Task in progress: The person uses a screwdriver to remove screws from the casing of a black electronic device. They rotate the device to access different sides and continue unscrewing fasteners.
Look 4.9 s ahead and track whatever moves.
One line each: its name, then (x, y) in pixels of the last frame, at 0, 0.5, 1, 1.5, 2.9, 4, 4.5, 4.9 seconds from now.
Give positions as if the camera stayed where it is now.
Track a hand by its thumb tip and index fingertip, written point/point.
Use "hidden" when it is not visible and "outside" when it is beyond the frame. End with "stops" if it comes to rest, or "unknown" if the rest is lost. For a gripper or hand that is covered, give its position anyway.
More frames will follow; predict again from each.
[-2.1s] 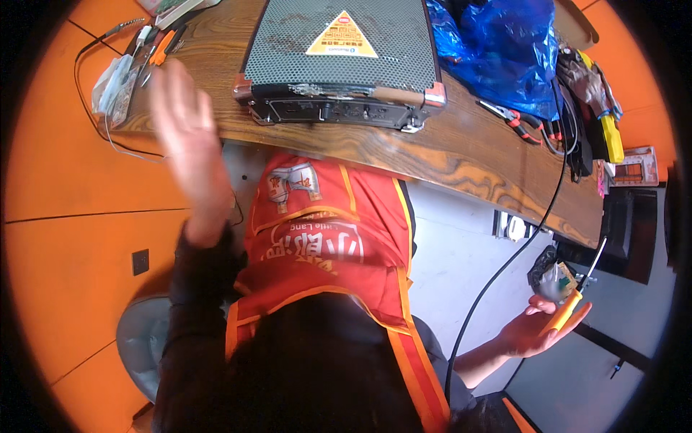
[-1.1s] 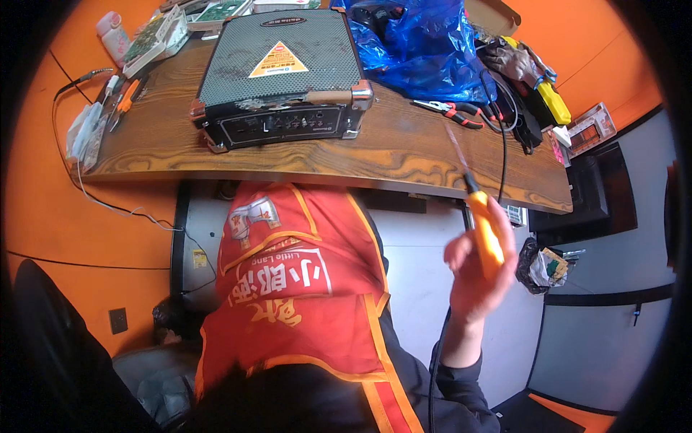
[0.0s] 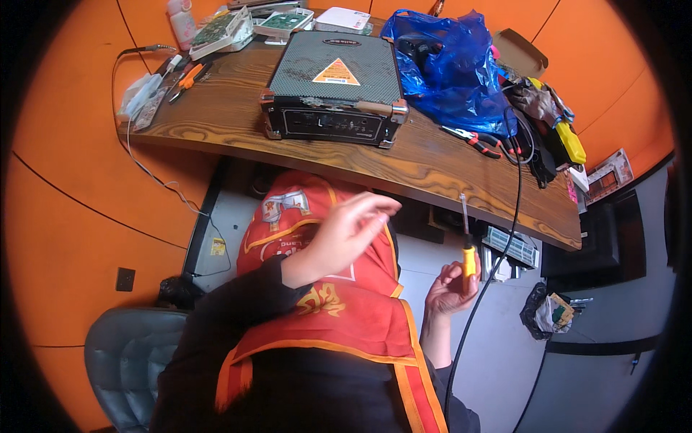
yellow-handled screwdriver: (468, 247) (440, 219) (477, 260) hidden hidden hidden (439, 262) (507, 295)
left hand: (385, 220)/(396, 207) (319, 193)/(320, 156) (251, 212)/(257, 199) (267, 274)/(270, 279) (228, 233)/(240, 231) (244, 242)/(250, 246) (220, 205)/(225, 211) (287, 200)/(296, 215)
right hand: (476, 275)/(474, 251) (449, 247)/(452, 226) (482, 258)/(478, 256) (407, 267)/(409, 270) (407, 305)/(410, 308) (412, 305)/(413, 313) (430, 258)/(427, 266) (523, 287)/(511, 285)

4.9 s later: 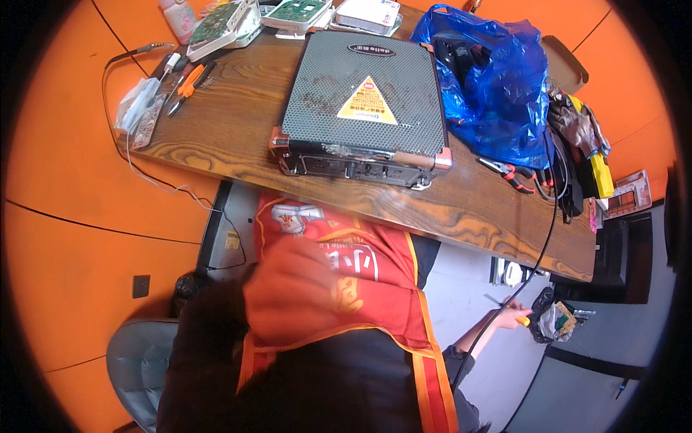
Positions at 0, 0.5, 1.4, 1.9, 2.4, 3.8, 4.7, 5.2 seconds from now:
yellow-handled screwdriver: (515, 315) (553, 320) (568, 322) (590, 325) (459, 182) (577, 330) (432, 309) (430, 300)
black speaker with mesh grille: (362, 105) (362, 105) (362, 105) (362, 105) (364, 103) (364, 150) stops
left hand: (318, 309)/(326, 317) outside (123, 259)/(115, 188) (106, 274)/(84, 207) (283, 146)/(283, 121) (320, 396)/(347, 368) (432, 273)/(444, 287) (440, 270)/(447, 287)
right hand: (531, 310)/(520, 305) (561, 352)/(561, 325) (590, 376)/(599, 323) (585, 283)/(586, 256) (435, 189)/(447, 181) (557, 375)/(568, 341) (421, 349)/(452, 320) (433, 339)/(414, 313)

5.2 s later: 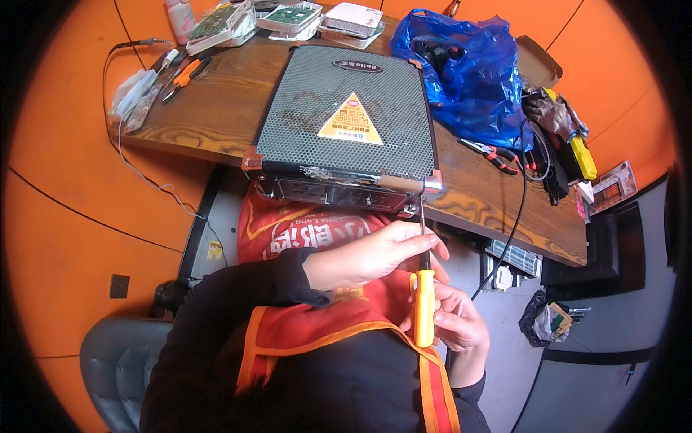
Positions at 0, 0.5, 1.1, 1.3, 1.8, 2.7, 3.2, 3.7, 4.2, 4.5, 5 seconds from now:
yellow-handled screwdriver: (425, 273) (427, 275) (435, 270) (447, 274) (509, 218) (475, 159) (520, 220) (473, 252) (466, 259) (450, 263) (442, 256)
black speaker with mesh grille: (348, 123) (348, 123) (348, 123) (365, 131) (366, 130) (357, 112) (364, 115) (363, 119) stops
left hand: (433, 236)/(442, 258) (439, 243)/(445, 256) (421, 200)/(439, 215) (432, 207)/(449, 221) (216, 138)/(242, 105) (269, 121)/(290, 103) (284, 165)/(270, 108) (406, 185)/(420, 153) (455, 249)/(466, 237) (450, 222)/(462, 236) (446, 215)/(462, 223)
right hand: (434, 315)/(409, 291) (435, 319)/(410, 292) (440, 310)/(428, 281) (453, 311)/(440, 287) (489, 225)/(486, 211) (433, 180)/(451, 158) (514, 233)/(506, 227) (474, 269)/(478, 258) (466, 277)/(469, 267) (479, 292)/(450, 273) (452, 303)/(429, 286)

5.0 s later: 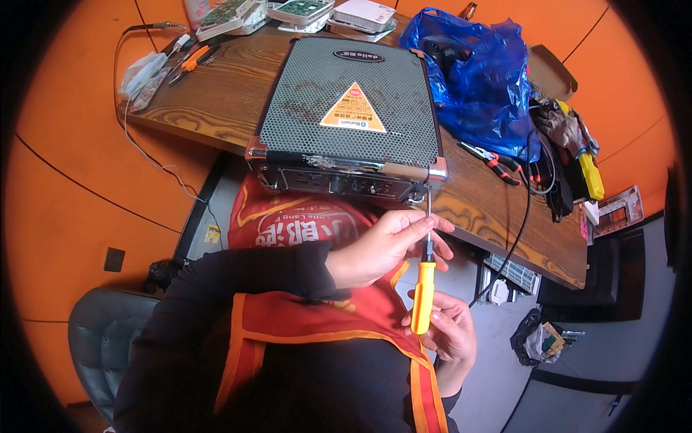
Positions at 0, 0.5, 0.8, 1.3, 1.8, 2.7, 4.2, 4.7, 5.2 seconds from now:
yellow-handled screwdriver: (427, 262) (432, 261) (434, 259) (439, 254) (450, 254) (446, 254) (444, 265) stops
left hand: (433, 218)/(450, 229) (435, 216)/(453, 224) (438, 212)/(450, 225) (444, 204)/(456, 226) (413, 187)/(425, 146) (417, 189)/(423, 146) (412, 195)/(425, 152) stops
right hand: (432, 312)/(410, 291) (443, 312)/(421, 287) (449, 308)/(416, 288) (453, 297)/(417, 287) (443, 284)/(462, 266) (440, 293)/(459, 266) (441, 294)/(451, 278) stops

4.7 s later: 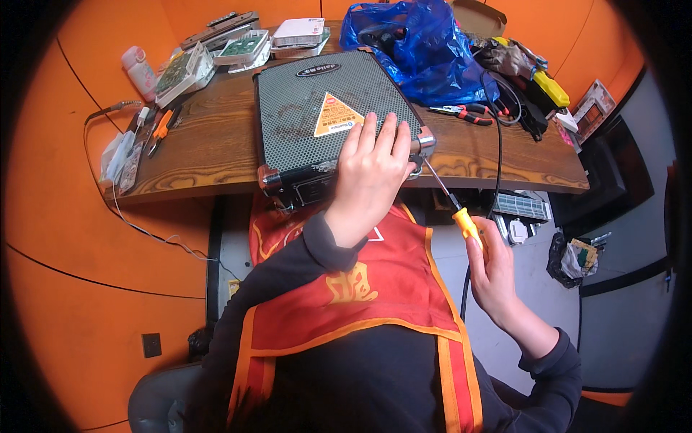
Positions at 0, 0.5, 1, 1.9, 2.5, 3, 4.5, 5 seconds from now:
left hand: (408, 166)/(405, 125) (408, 166)/(405, 125) (406, 165)/(406, 126) (437, 203)/(450, 185) (432, 160)/(450, 164) (442, 171)/(459, 172) (418, 152)/(445, 151) (420, 152)/(446, 150)
right hand: (470, 238)/(470, 221) (467, 235)/(468, 222) (458, 240)/(467, 212) (479, 240)/(458, 252) (489, 226)/(454, 249) (468, 254)/(481, 230) (472, 249)/(481, 236) (468, 246)/(477, 232)

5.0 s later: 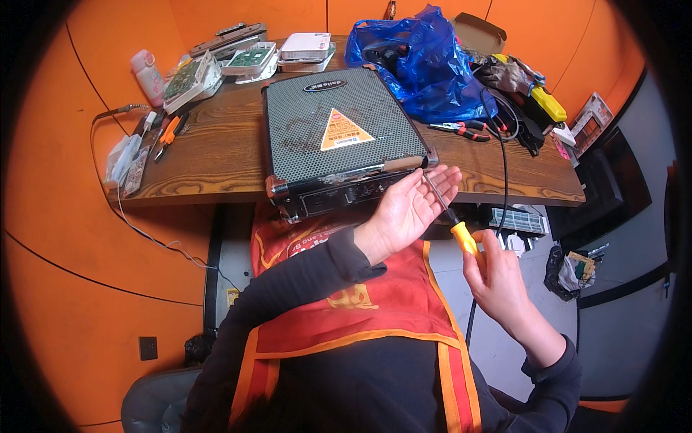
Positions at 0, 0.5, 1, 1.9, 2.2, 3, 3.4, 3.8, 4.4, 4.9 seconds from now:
yellow-handled screwdriver: (457, 225) (456, 226) (455, 226) (452, 226) (460, 219) (459, 215) (460, 216) (456, 221) (456, 217) (479, 211)
right hand: (465, 258)/(474, 244) (463, 258)/(471, 246) (465, 255)/(467, 248) (461, 254)/(461, 252) (470, 250)/(472, 229) (465, 262)/(479, 222) (466, 253)/(478, 213) (472, 265)/(462, 236) (478, 260)/(463, 225) (500, 250)/(488, 219)

